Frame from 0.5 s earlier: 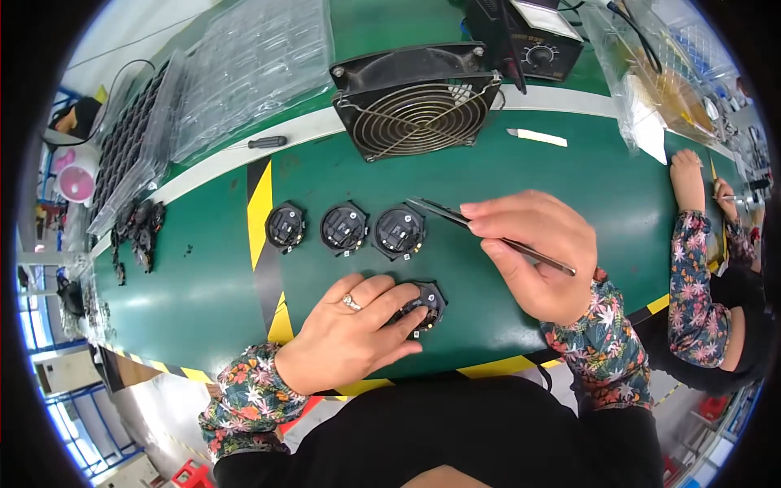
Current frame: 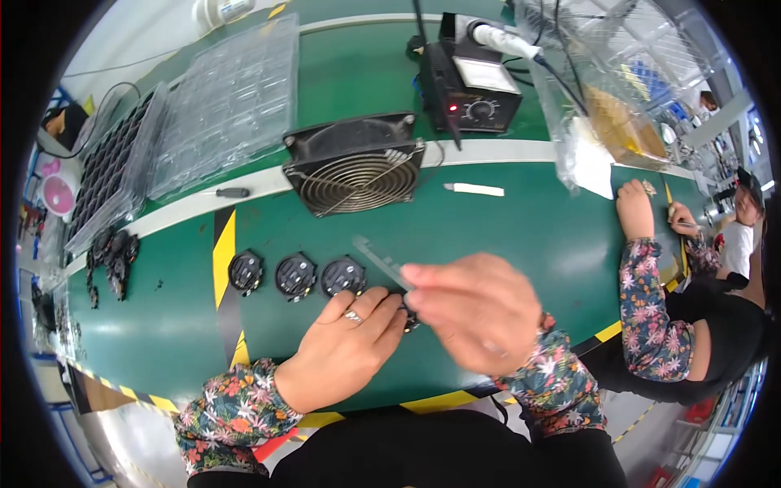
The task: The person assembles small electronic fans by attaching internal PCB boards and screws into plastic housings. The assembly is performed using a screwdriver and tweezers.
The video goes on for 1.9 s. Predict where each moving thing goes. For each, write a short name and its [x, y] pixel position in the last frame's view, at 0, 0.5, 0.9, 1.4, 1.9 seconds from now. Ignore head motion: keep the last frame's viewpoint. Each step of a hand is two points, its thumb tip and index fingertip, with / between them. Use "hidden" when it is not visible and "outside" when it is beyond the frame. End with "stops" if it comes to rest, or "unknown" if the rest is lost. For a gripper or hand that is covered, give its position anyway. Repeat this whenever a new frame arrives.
metal tweezers: [421, 290] [376, 359] [350, 364] [186, 257] hidden
left hand: [388, 343]/[400, 317] [396, 375]/[407, 361] [386, 380]/[398, 379] [202, 272]/[197, 247] [157, 300]/[160, 279]
right hand: [433, 304]/[424, 294] [391, 371]/[379, 346] [390, 337]/[377, 327] [525, 139]/[524, 116] [506, 56]/[521, 23]

